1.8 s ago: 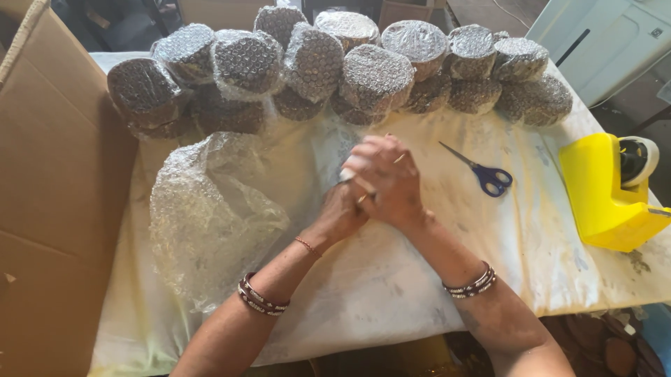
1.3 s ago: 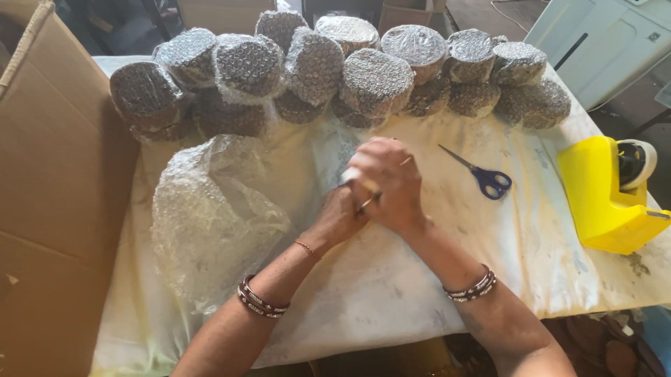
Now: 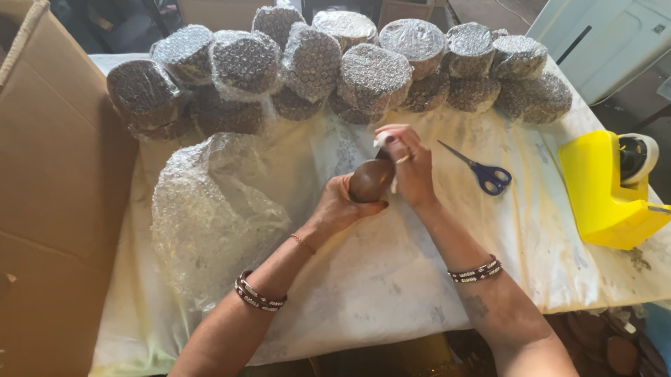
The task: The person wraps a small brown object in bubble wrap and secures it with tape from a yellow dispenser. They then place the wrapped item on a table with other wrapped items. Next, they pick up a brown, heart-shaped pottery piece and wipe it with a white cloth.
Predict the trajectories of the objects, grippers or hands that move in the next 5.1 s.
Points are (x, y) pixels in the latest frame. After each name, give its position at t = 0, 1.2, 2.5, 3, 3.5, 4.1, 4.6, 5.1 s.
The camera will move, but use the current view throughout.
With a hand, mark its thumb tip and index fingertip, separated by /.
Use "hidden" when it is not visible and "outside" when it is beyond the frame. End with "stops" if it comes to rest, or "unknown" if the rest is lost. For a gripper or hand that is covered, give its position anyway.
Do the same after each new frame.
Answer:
brown heart-shaped pottery piece: (372, 177) (367, 193) (362, 193) (382, 177) (363, 191) (367, 185) (381, 179) (363, 189)
small white cloth: (382, 140) (364, 167) (350, 177) (392, 141) (354, 181) (371, 158) (396, 138) (358, 169)
left hand: (382, 206)/(376, 194) (385, 212)/(382, 189) (382, 205)/(375, 193) (387, 214)/(380, 194) (383, 204)/(373, 185) (382, 205)/(380, 183) (385, 211)/(383, 180) (380, 198)/(373, 183)
right hand: (387, 142)/(380, 142) (368, 165)/(369, 161) (362, 168)/(359, 159) (404, 137)/(393, 140) (358, 176)/(360, 164) (387, 147)/(378, 145) (411, 134)/(397, 137) (360, 174)/(362, 164)

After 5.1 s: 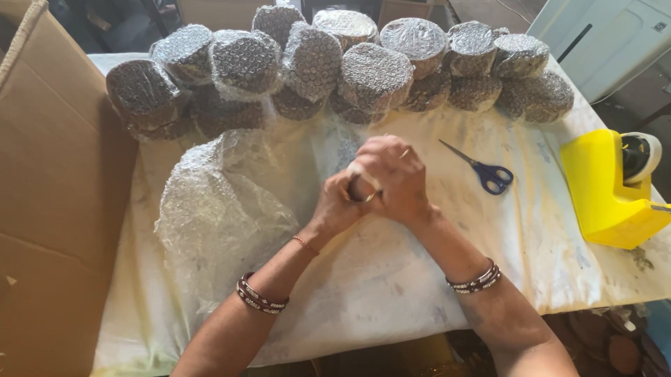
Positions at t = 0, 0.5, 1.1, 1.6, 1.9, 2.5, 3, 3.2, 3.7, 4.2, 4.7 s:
brown heart-shaped pottery piece: (361, 187) (366, 193) (387, 172) (359, 187) (376, 171) (379, 170) (374, 185) (364, 192) (367, 186) (383, 178) (361, 193)
small white cloth: (355, 168) (368, 158) (401, 132) (347, 173) (389, 134) (393, 135) (395, 165) (363, 169) (370, 157) (393, 139) (343, 199)
left hand: (378, 196)/(371, 181) (382, 203)/(374, 190) (387, 212)/(380, 192) (377, 199)/(375, 184) (380, 204)/(378, 190) (380, 206)/(379, 190) (389, 203)/(376, 166) (386, 206)/(376, 190) (382, 209)/(376, 195) (388, 216)/(385, 192) (380, 212)/(381, 192)
right hand: (358, 172)/(359, 162) (371, 154)/(370, 151) (406, 132)/(397, 136) (354, 173)/(353, 164) (398, 134)/(382, 134) (401, 133)/(386, 138) (382, 159)/(393, 161) (366, 166)/(368, 162) (378, 150)/(371, 148) (405, 134)/(392, 145) (348, 195)/(346, 184)

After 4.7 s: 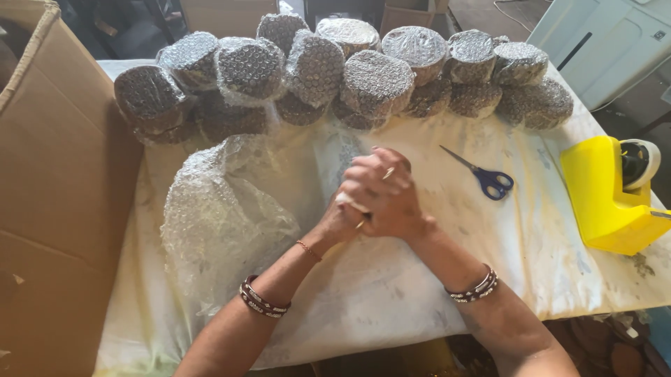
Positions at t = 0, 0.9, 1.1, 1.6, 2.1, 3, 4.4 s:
brown heart-shaped pottery piece: (362, 194) (361, 190) (376, 174) (373, 177) (378, 175) (378, 183) (379, 181)
small white cloth: (344, 199) (353, 174) (391, 141) (383, 143) (404, 147) (385, 139) (386, 142)
left hand: (381, 213)/(382, 193) (379, 207)/(375, 195) (387, 206)/(384, 199) (385, 208)/(379, 202) (380, 197)/(366, 154) (390, 218)/(381, 204) (389, 213)/(381, 205)
right hand: (350, 195)/(348, 185) (359, 174)/(356, 167) (396, 141)/(385, 139) (385, 148)/(377, 145) (401, 138)/(401, 149) (396, 142)/(383, 143) (392, 145)/(385, 144)

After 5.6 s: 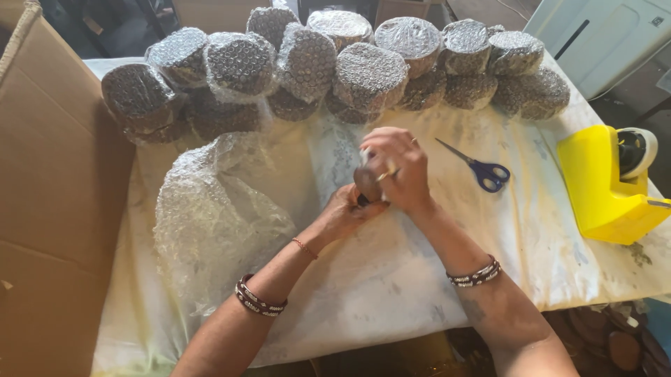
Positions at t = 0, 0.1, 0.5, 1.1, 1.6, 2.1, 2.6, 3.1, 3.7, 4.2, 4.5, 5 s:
brown heart-shaped pottery piece: (368, 183) (373, 177) (377, 174) (375, 178) (363, 190) (391, 181) (370, 191) (359, 195) (384, 184) (361, 195) (372, 181) (370, 184)
small white cloth: (365, 156) (380, 140) (405, 145) (384, 139) (363, 169) (399, 138) (363, 164) (354, 179) (399, 145) (361, 183) (378, 144) (375, 154)
left hand: (382, 208)/(379, 202) (385, 209)/(380, 204) (384, 204)/(372, 157) (385, 207)/(381, 185) (384, 207)/(378, 196) (391, 223)/(391, 200) (383, 216)/(379, 198) (380, 215)/(379, 197) (387, 221)/(385, 189) (383, 211)/(374, 202) (385, 210)/(380, 194) (385, 212)/(379, 200)
right hand: (372, 157)/(365, 149) (384, 145)/(376, 140) (402, 139)/(400, 147) (391, 140)/(382, 138) (370, 160)/(366, 154) (407, 136)/(393, 142) (368, 165)/(365, 159) (361, 171)/(358, 164) (404, 136)/(396, 149) (360, 179)/(359, 168) (384, 144)/(375, 143) (384, 147)/(378, 148)

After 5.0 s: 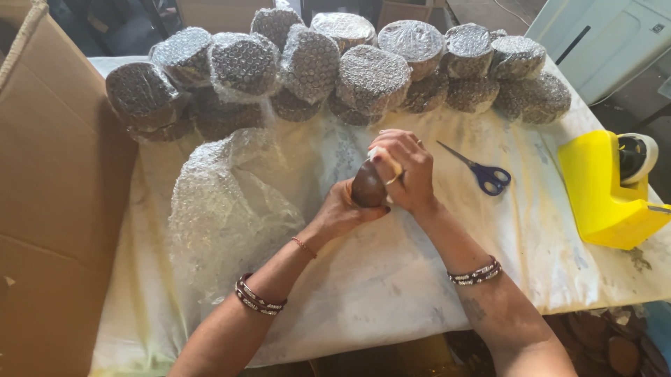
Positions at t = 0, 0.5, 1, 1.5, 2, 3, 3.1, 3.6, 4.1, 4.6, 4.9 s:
brown heart-shaped pottery piece: (369, 184) (386, 182) (368, 191) (366, 197) (385, 183) (362, 188) (362, 188) (361, 190) (374, 178) (365, 191) (366, 190)
small white cloth: (374, 154) (399, 139) (366, 160) (364, 169) (390, 143) (363, 160) (349, 191) (361, 162) (389, 141) (363, 168) (362, 162)
left hand: (384, 212)/(378, 201) (390, 221)/(387, 192) (390, 218)/(384, 185) (388, 218)/(383, 189) (390, 224)/(386, 190) (387, 208)/(377, 199) (385, 208)/(380, 191) (385, 211)/(376, 201) (387, 214)/(384, 194) (385, 210)/(375, 174) (383, 214)/(376, 193)
right hand: (383, 147)/(377, 148) (407, 134)/(395, 142) (371, 159)/(366, 156) (373, 157)/(369, 154) (398, 142)/(387, 150) (368, 159)/(364, 154) (352, 178)/(351, 169) (369, 160)/(363, 155) (397, 137)/(388, 145) (366, 171)/(364, 161) (367, 161)/(360, 152)

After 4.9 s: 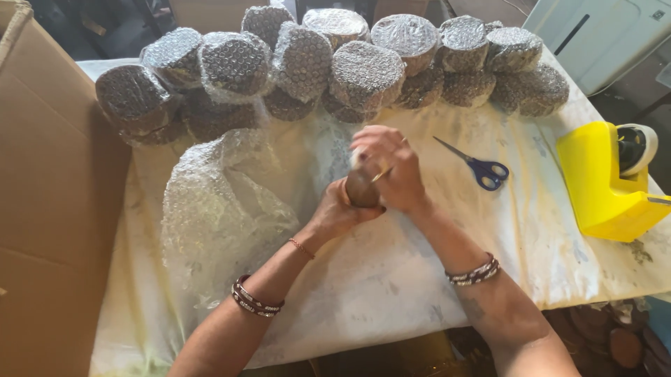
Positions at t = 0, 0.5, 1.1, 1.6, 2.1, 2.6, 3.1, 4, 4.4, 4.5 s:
brown heart-shaped pottery piece: (363, 186) (380, 177) (372, 174) (372, 174) (372, 175) (368, 176) (370, 181) (375, 177) stops
small white cloth: (358, 158) (393, 137) (378, 135) (376, 136) (395, 146) (373, 136) (375, 141) (377, 139) (387, 133) (387, 134)
left hand: (380, 210)/(373, 189) (384, 217)/(380, 192) (379, 208)/(368, 200) (382, 209)/(369, 202) (381, 204)/(362, 147) (382, 208)/(373, 185) (384, 213)/(375, 190) (379, 212)/(380, 190) (380, 217)/(370, 193) (373, 221)/(358, 194)
right hand: (362, 157)/(355, 149) (398, 135)/(390, 142) (386, 134)/(374, 137) (383, 137)/(372, 138) (389, 142)/(388, 143) (379, 139)/(368, 139) (383, 139)/(372, 136) (382, 142)/(375, 140) (394, 131)/(388, 138) (393, 131)/(386, 137)

